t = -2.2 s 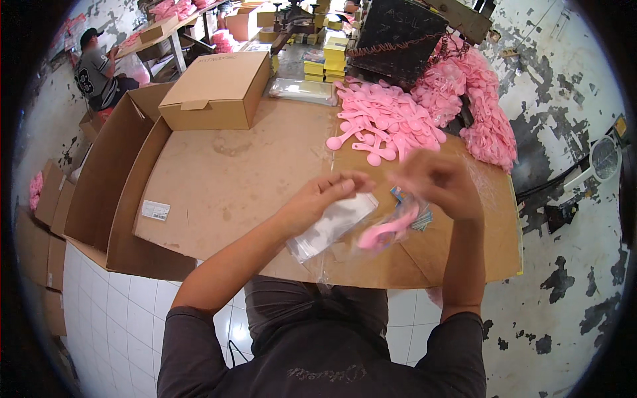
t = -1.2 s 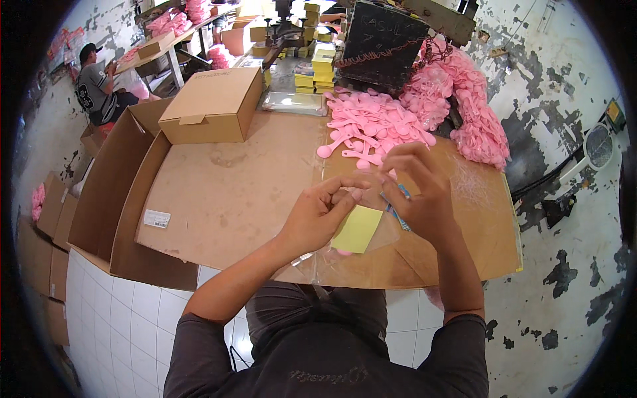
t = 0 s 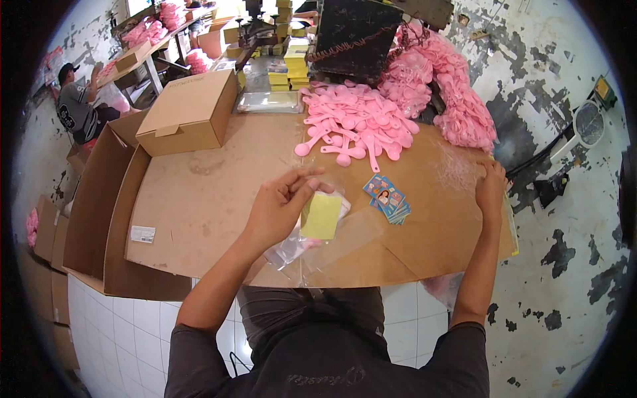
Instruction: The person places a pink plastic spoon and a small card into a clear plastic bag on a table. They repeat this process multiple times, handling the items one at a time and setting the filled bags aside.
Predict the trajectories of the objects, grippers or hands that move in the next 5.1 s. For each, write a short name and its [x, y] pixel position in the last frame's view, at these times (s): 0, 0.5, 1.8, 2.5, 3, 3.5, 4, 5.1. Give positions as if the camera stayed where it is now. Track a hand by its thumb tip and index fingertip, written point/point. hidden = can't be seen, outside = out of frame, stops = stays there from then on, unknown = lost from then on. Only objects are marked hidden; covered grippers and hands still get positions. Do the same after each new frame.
clear plastic bag: [322, 211] [337, 209] [333, 212] [116, 165] hidden hidden hidden hidden
pink plastic spoon: [312, 240] [332, 235] [334, 235] [116, 165] hidden hidden hidden hidden
clear plastic bag: hidden hidden hidden [306, 224] [329, 231] [314, 226] [318, 230] [315, 211]
small picture card with yellow back: [382, 192] [382, 192] [382, 192] [381, 194] [381, 190] [363, 197] [348, 215] [316, 210]
pink plastic spoon: [372, 155] [372, 155] [372, 155] [372, 155] [372, 155] [372, 155] [372, 155] [358, 153]
left hand: [317, 184]/[323, 171] [330, 183]/[335, 173] [315, 199]/[318, 184] [274, 205]/[272, 187] [342, 226]/[342, 219] [327, 204]/[328, 197] [332, 218]/[335, 214] [321, 195]/[323, 191]
right hand: [484, 175]/[480, 161] [351, 195]/[342, 179] [341, 212]/[332, 188] [392, 185]/[396, 179] [390, 178]/[393, 175] [365, 184]/[362, 179] [356, 200]/[351, 195] [373, 163]/[371, 153]

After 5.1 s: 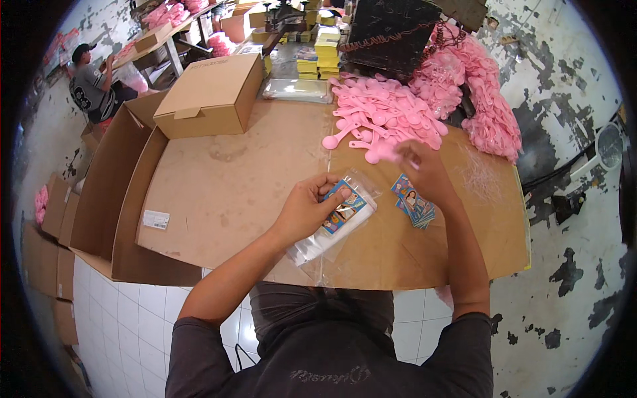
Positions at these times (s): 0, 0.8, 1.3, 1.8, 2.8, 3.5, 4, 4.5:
clear plastic bag: [340, 209] [355, 232] [368, 206] [367, 234] [345, 214] [357, 205] [355, 208] [358, 211]
small picture card with yellow back: [341, 207] [352, 243] [358, 243] [367, 243] [347, 222] [360, 209] stops
pink plastic spoon: [390, 152] [356, 233] [372, 206] [360, 219] [338, 240] [355, 232] [352, 235] [358, 234]
left hand: [349, 192]/[350, 188] [360, 219]/[372, 214] [357, 222]/[368, 191] [368, 206]/[376, 195] [335, 193]/[337, 172] [348, 183]/[352, 173] [347, 191]/[350, 188] [346, 194]/[353, 188]
right hand: [403, 163]/[401, 153] [390, 206]/[368, 183] [389, 199]/[390, 191] [388, 196]/[389, 185] [500, 183]/[500, 171] [372, 192]/[365, 180] [373, 193]/[368, 188] [379, 194]/[370, 189]

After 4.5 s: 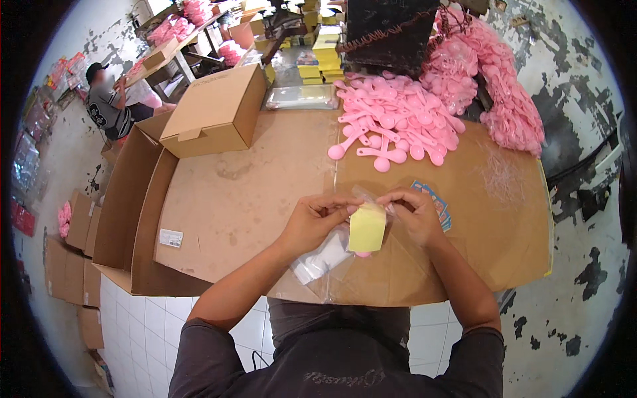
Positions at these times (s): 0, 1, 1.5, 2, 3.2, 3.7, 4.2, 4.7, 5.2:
clear plastic bag: [366, 226] [360, 223] [129, 183] hidden hidden hidden hidden hidden hidden
small picture card with yellow back: [366, 229] [360, 221] [130, 185] hidden hidden hidden hidden hidden hidden
pink plastic spoon: [363, 253] [359, 250] [125, 165] hidden hidden hidden hidden hidden hidden
clear plastic bag: hidden hidden [332, 235] [324, 229] [350, 224] [353, 218] [356, 229] [357, 238] [369, 235]
small picture card with yellow back: [425, 193] [425, 193] [425, 193] [426, 194] [348, 229] [348, 222] [349, 238] [350, 246] [364, 243]
pink plastic spoon: [381, 153] [381, 153] [381, 153] [381, 153] [381, 153] [372, 144] [375, 185] [353, 242] [350, 257]
left hand: [351, 209]/[360, 201] [348, 214]/[350, 194] [190, 194]/[198, 174] [345, 205]/[337, 199] [354, 206]/[354, 186] [352, 199]/[353, 183] [358, 206]/[363, 195] [355, 210]/[367, 191] [366, 224]/[369, 189]
right hand: [389, 206]/[380, 201] [379, 219]/[371, 198] [432, 184]/[438, 173] [431, 190]/[433, 181] [383, 197]/[375, 188] [374, 156]/[370, 139] [381, 177]/[382, 152] [375, 214]/[366, 208] [391, 209]/[389, 200]

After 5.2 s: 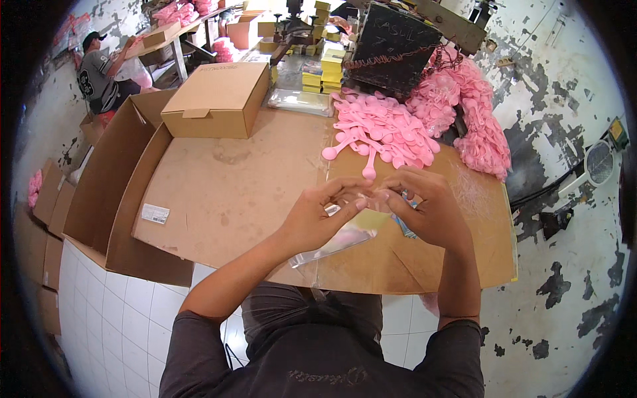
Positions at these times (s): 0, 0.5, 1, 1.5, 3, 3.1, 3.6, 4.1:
clear plastic bag: [364, 219] [369, 231] [353, 225] [354, 220] [361, 248] [362, 248] [343, 264] [145, 144]
small picture card with yellow back: [366, 220] [368, 237] [352, 232] [352, 232] [361, 248] [362, 248] [343, 263] [144, 144]
pink plastic spoon: [348, 236] [347, 255] [335, 251] [349, 255] [356, 272] [357, 274] [346, 290] [147, 144]
left hand: [363, 209]/[366, 181] [368, 208]/[371, 188] [348, 208]/[352, 188] [346, 202]/[345, 180] [344, 236]/[350, 225] [344, 237]/[349, 225] [318, 259]/[321, 244] [266, 201]/[266, 185]
right hand: [388, 195]/[386, 188] [384, 201]/[386, 187] [449, 226]/[452, 231] [473, 205]/[476, 190] [377, 236]/[376, 229] [377, 236]/[376, 228] [360, 265]/[360, 238] [413, 219]/[421, 205]

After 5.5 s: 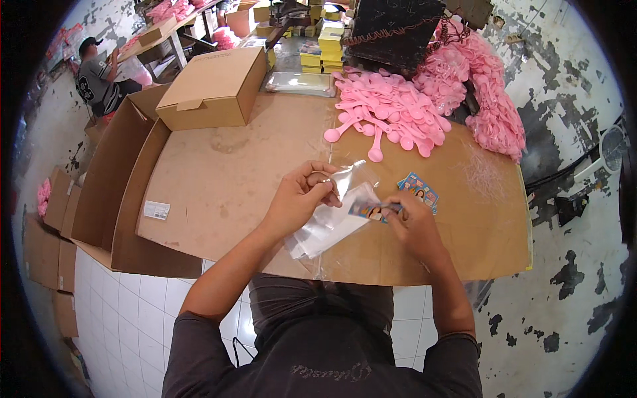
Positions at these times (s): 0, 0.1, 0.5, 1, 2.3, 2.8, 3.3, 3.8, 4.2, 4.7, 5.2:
clear plastic bag: [326, 202] [327, 203] [328, 216] [334, 208] [344, 205] [363, 211] [360, 220] [362, 223] [340, 200] [360, 192] [360, 193]
small picture card with yellow back: [372, 210] [379, 198] [379, 192] [334, 210] [344, 215] [363, 216] [359, 226] [362, 227] [339, 205] [360, 195] [360, 198]
pink plastic spoon: [376, 146] [376, 146] [376, 146] [376, 146] [335, 217] [371, 195] [350, 243] [339, 232] [330, 223] [350, 216] [358, 226]
left hand: [329, 183]/[334, 176] [335, 187]/[339, 181] [345, 196]/[348, 187] [339, 189]/[343, 180] [342, 189]/[347, 181] [349, 207]/[354, 171] [361, 192]/[368, 172] [359, 198]/[364, 177] [335, 173]/[341, 160] [351, 163]/[354, 154] [348, 178]/[353, 168]
right hand: [386, 213]/[382, 200] [392, 203]/[392, 188] [395, 188]/[392, 160] [366, 170]/[361, 164] [368, 170]/[364, 150] [382, 181]/[380, 171] [385, 176]/[384, 159] [389, 169]/[395, 159] [486, 168]/[486, 159] [394, 180]/[389, 167] [373, 179]/[368, 174]

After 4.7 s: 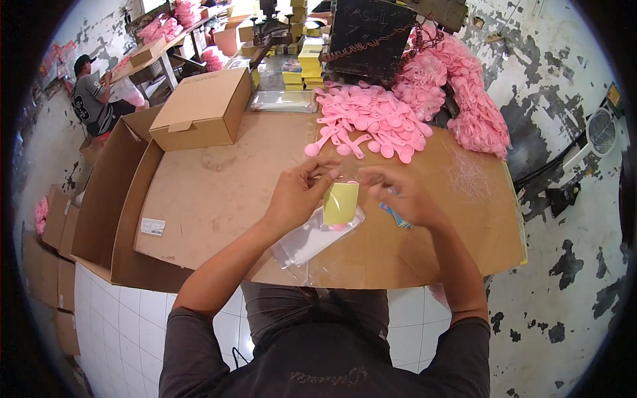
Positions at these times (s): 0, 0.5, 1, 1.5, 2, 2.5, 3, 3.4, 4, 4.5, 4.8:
clear plastic bag: [340, 200] [342, 203] [342, 214] [342, 212] [340, 210] [282, 200] [125, 202] hidden hidden hidden hidden
small picture card with yellow back: [340, 203] [342, 207] [342, 217] [342, 213] [340, 209] [281, 198] [125, 202] hidden hidden hidden hidden
pink plastic spoon: [337, 226] [345, 233] [341, 244] [341, 238] [340, 237] [298, 228] hidden hidden hidden hidden hidden
clear plastic bag: hidden hidden hidden hidden hidden [316, 228] [316, 228] [317, 226] [312, 207] [321, 222] [320, 216]
small picture card with yellow back: hidden hidden hidden hidden hidden hidden [397, 197] [399, 190] [361, 199] [354, 207] [345, 187]
left hand: [333, 175]/[337, 165] [332, 188]/[336, 180] [332, 195]/[337, 193] [325, 197]/[332, 193] [325, 193]/[330, 185] [253, 204]/[254, 198] [295, 198]/[294, 187] [325, 206]/[321, 201] [319, 188]/[321, 177] [334, 209]/[336, 196] [333, 198]/[336, 186]
right hand: [376, 188]/[371, 176] [356, 188]/[351, 185] [357, 197]/[352, 193] [362, 193]/[356, 190] [355, 199]/[351, 184] [358, 199]/[352, 188] [404, 196]/[409, 185] [408, 193]/[410, 185] [367, 197]/[362, 187] [364, 203]/[358, 186] [365, 187]/[361, 172]

